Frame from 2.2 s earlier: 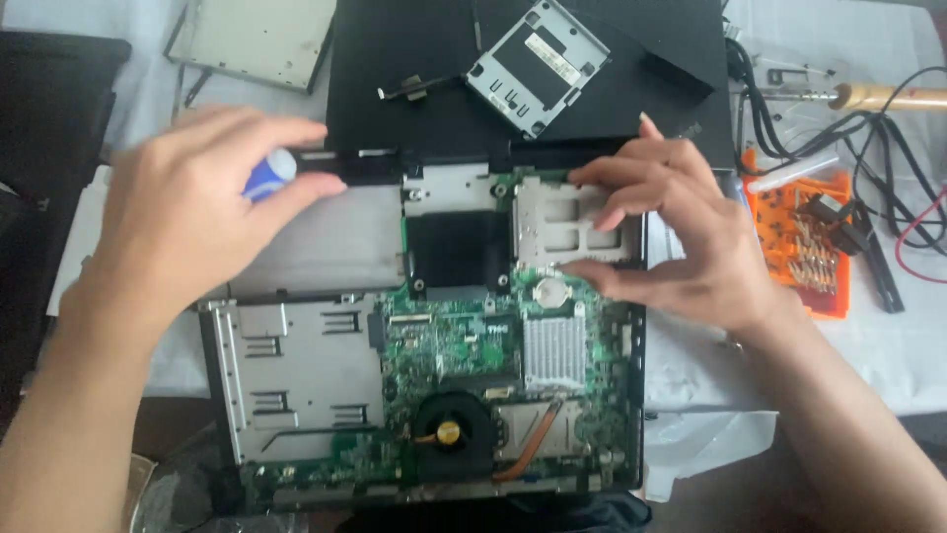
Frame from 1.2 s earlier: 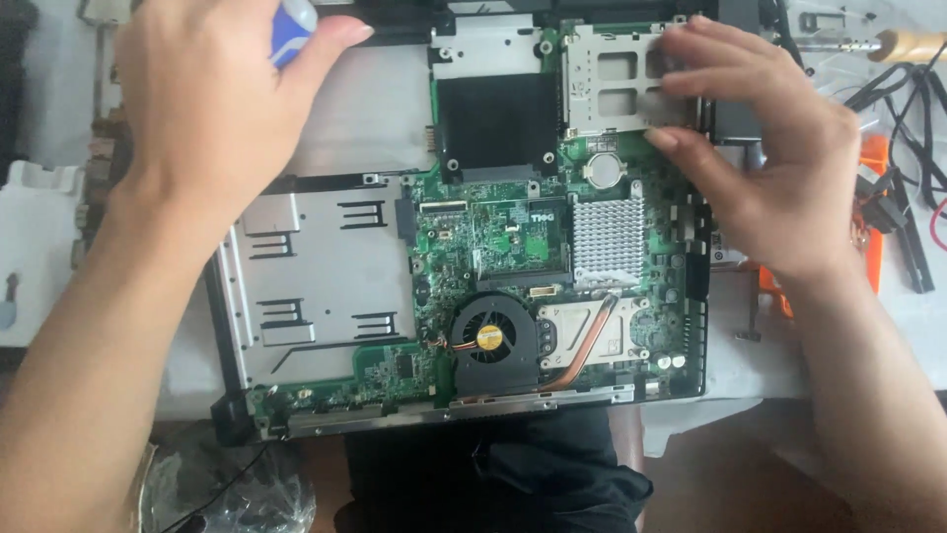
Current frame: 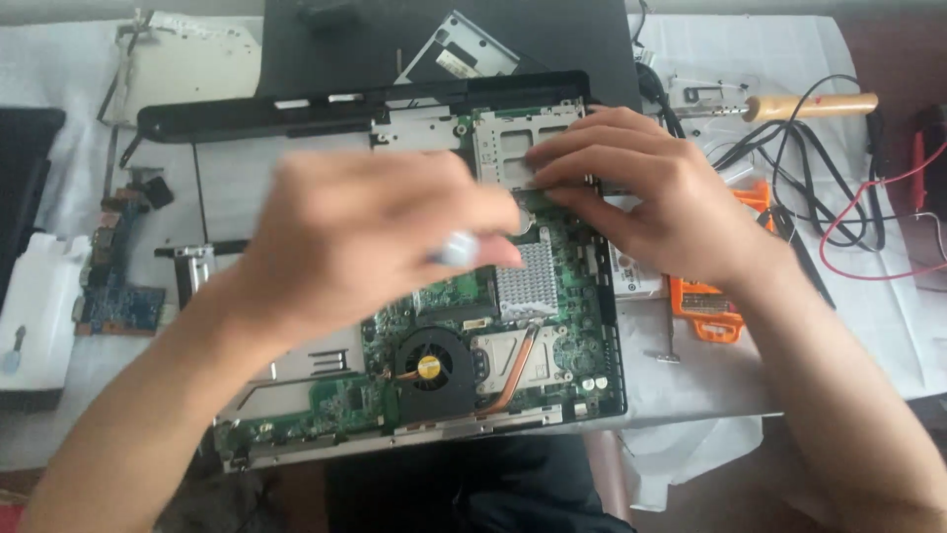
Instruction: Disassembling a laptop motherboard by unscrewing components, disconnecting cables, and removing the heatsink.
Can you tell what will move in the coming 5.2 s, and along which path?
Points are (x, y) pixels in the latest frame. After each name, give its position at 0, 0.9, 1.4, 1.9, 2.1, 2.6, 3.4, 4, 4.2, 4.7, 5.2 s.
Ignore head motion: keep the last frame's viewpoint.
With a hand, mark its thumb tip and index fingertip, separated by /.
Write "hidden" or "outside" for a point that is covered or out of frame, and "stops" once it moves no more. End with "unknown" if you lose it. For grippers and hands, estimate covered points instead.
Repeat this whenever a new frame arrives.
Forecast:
blue and grey screwdriver: (456, 250) (558, 261) (680, 163) (676, 164) (673, 174) (655, 173) (644, 150) (661, 139) (661, 133) outside (517, 6)
open laptop base with motherboard: (407, 281) (396, 292) (386, 283) (386, 283) (386, 283) (386, 283) (386, 283) (386, 283) (381, 257) (390, 295) (375, 289)
silver coin cell battery: (498, 256) (498, 256) (498, 256) (498, 256) (502, 244) (440, 185) (322, 73) (328, 65) stops
metal drive caddy: (462, 53) (462, 53) (462, 53) (462, 53) (462, 53) (462, 53) (462, 53) (462, 53) (462, 53) (462, 53) (396, 34)
left hand: (509, 244)/(493, 222) (590, 279)/(583, 252) (520, 251)/(513, 228) (506, 258)/(499, 246) (505, 257)/(497, 245) (503, 260)/(511, 231) (322, 79)/(321, 55) (334, 82)/(333, 68) (359, 118)/(345, 74) (380, 141)/(363, 125) (364, 122)/(361, 82)
right hand: (560, 206)/(546, 187) (554, 250)/(534, 202) (622, 176)/(621, 169) (616, 179)/(612, 174) (609, 191)/(609, 185) (620, 177)/(604, 178) (634, 140)/(609, 158) (661, 123)/(626, 146) (676, 106)/(635, 144) outside/(610, 23) (507, 42)/(532, 56)

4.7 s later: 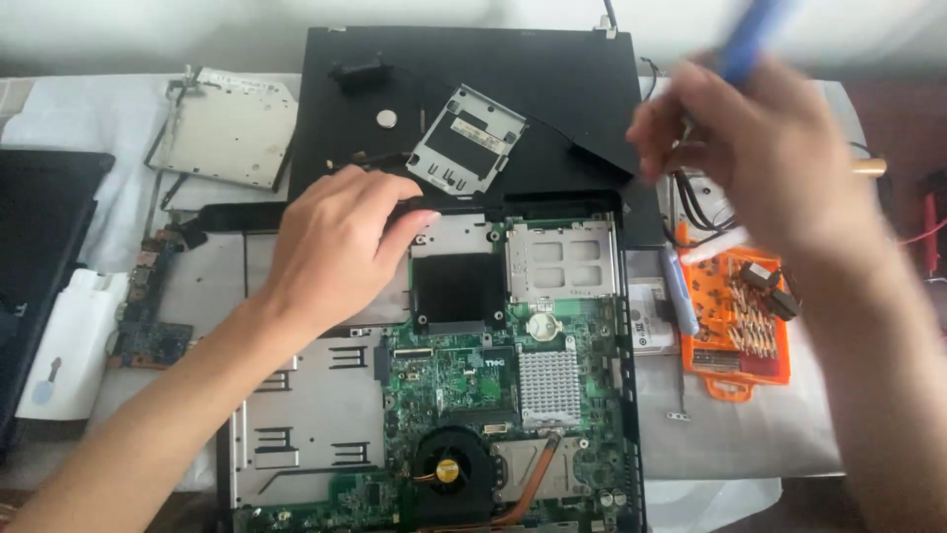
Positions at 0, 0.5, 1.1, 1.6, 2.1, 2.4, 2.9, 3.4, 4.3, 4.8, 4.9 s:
blue and grey screwdriver: (735, 67) (565, 88) (643, 153) (731, 185) (680, 221) (720, 235) (717, 249) (701, 269) (688, 271) (693, 303) (674, 289)
metal drive caddy: (466, 141) (463, 122) (455, 146) (461, 170) stops
left hand: (425, 209)/(410, 195) (411, 191)/(409, 153) (412, 200)/(410, 175) (419, 219)/(413, 170) (424, 213)/(420, 197) (546, 303)/(565, 294) (579, 327)/(590, 312) (577, 319)/(586, 307) (595, 320)/(615, 312) (603, 326)/(598, 317) (602, 329)/(601, 312)
right hand: (681, 78)/(659, 108) (554, 120)/(576, 131) (604, 186)/(621, 169) (781, 163)/(718, 172) (688, 229)/(656, 214) (675, 260)/(657, 234) (636, 286)/(641, 266) (626, 311)/(652, 254) (657, 312)/(617, 284) (650, 346)/(627, 272) (634, 348)/(647, 260)

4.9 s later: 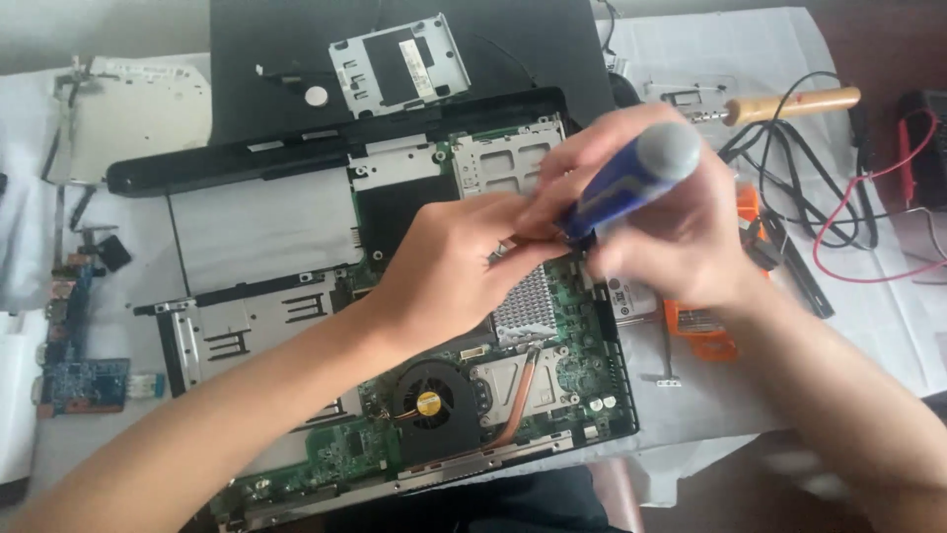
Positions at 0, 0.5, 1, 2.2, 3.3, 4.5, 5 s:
blue and grey screwdriver: (610, 192) (623, 172) (624, 195) (611, 182) (621, 203) (619, 169) (637, 142)
left hand: (551, 257)/(547, 238) (545, 243)/(558, 227) (541, 250)/(551, 226) (547, 255)/(549, 234) (545, 255)/(534, 244) (538, 259)/(532, 243) (524, 254)/(540, 230)
right hand: (578, 259)/(582, 167) (590, 224)/(572, 162) (559, 258)/(570, 179) (556, 260)/(546, 201) (560, 267)/(541, 201) (565, 244)/(583, 192) (559, 216)/(579, 138)

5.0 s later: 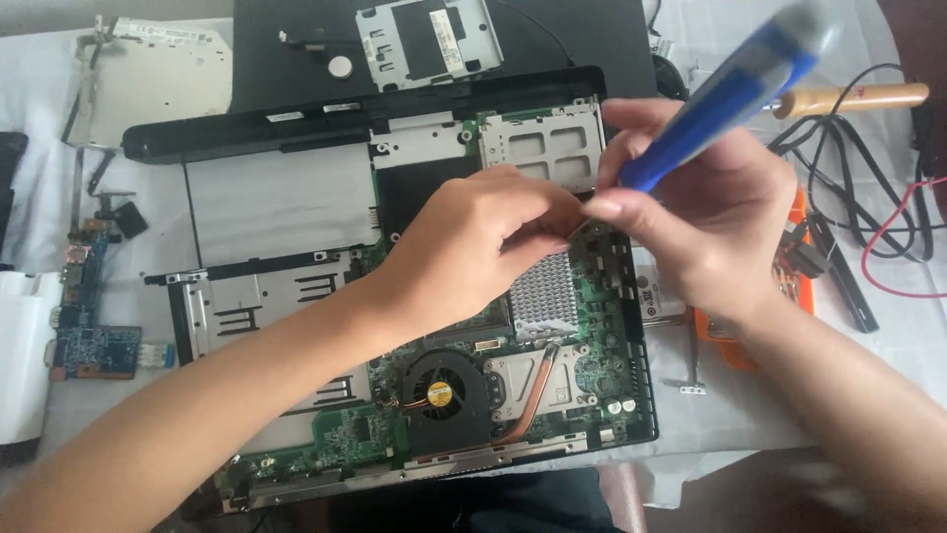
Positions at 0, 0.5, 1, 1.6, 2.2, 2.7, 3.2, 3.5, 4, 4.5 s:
blue and grey screwdriver: (684, 136) (692, 128) (692, 119) (694, 113) (685, 101) (678, 104) (656, 120) (659, 119) (654, 116) (658, 108)
left hand: (557, 248)/(576, 224) (559, 249)/(582, 220) (554, 246)/(573, 215) (553, 242)/(569, 235) (562, 246)/(556, 251) (561, 247)/(562, 240) (568, 249)/(564, 254) (546, 231)/(550, 236) (562, 242)/(558, 237) (552, 255)/(564, 244)
right hand: (595, 211)/(622, 131) (625, 189)/(630, 81) (654, 163)/(652, 69) (661, 148)/(653, 68) (654, 138)/(641, 66) (651, 134)/(638, 64) (623, 154)/(611, 98) (625, 153)/(613, 97) (622, 151)/(608, 97) (628, 143)/(612, 92)

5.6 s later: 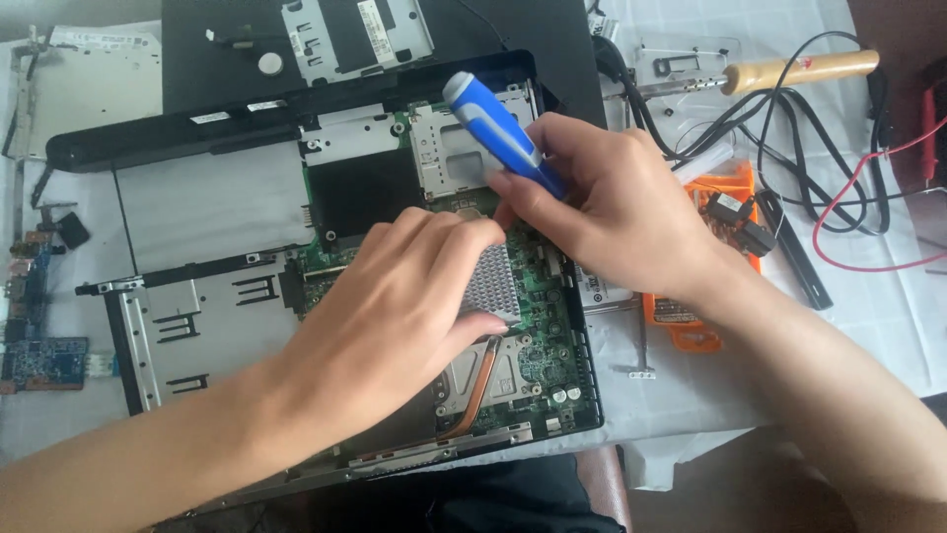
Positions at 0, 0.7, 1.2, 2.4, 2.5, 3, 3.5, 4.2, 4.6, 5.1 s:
blue and grey screwdriver: (515, 148) (510, 164) (489, 167) (503, 319) (496, 309) (509, 292) (512, 282) (514, 257) (502, 262) (549, 233)
left hand: (496, 323)/(495, 236) (454, 323)/(466, 276) (446, 296)/(465, 276) (451, 311)/(437, 309) (450, 317)/(449, 306) (448, 299)/(451, 298) (458, 302)/(439, 297) (471, 301)/(449, 286) (466, 307)/(449, 295) (461, 300)/(465, 279)
right hand: (503, 187)/(510, 184) (490, 219)/(432, 187) (459, 246)/(430, 141) (465, 356)/(459, 308) (467, 351)/(455, 302) (467, 342)/(466, 281) (488, 365)/(445, 276) (471, 345)/(441, 289) (470, 339)/(450, 287) (480, 307)/(432, 257)

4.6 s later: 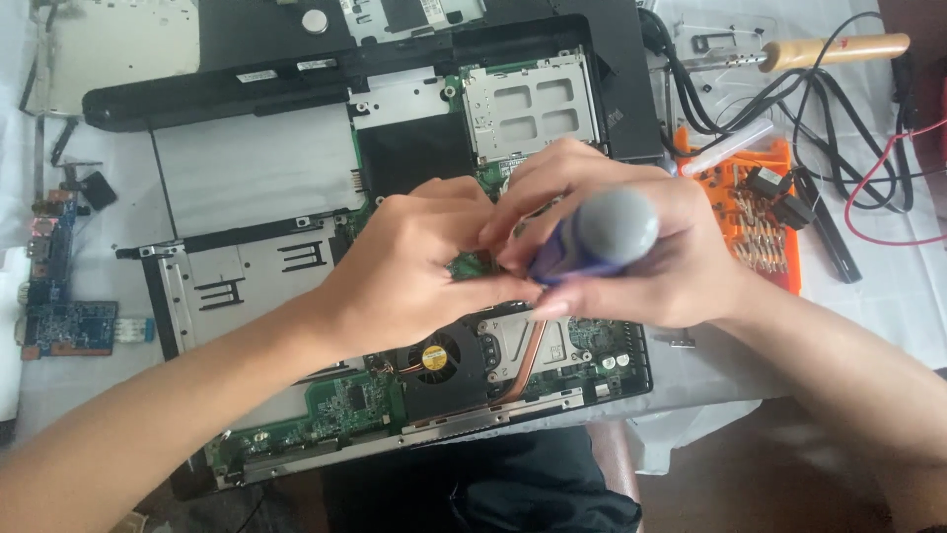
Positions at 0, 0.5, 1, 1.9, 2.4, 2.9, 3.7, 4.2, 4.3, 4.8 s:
blue and grey screwdriver: (577, 247) (629, 219) (646, 128) (689, 72) (670, 80) (695, 79) (657, 97) (649, 114) (650, 113) (634, 114)
silver finned heatsink: (532, 275) (532, 275) (532, 275) (540, 256) (535, 253) (536, 244) (535, 215) (537, 223) (537, 225) (527, 243)
left hand: (524, 292)/(509, 279) (518, 285)/(525, 263) (516, 293)/(525, 259) (534, 294)/(524, 201) (532, 292)/(511, 194) (532, 279)/(511, 183) (526, 262)/(503, 144) (532, 266)/(512, 138) (536, 265)/(516, 145) (501, 155)/(513, 148)
right hand: (538, 324)/(521, 270) (547, 292)/(503, 239) (591, 185)/(554, 173) (709, 36)/(648, 65) (696, 38)/(641, 74) (698, 39)/(676, 97) (593, 149)/(627, 143) (570, 182)/(629, 159) (569, 183)/(630, 159) (559, 201)/(620, 170)

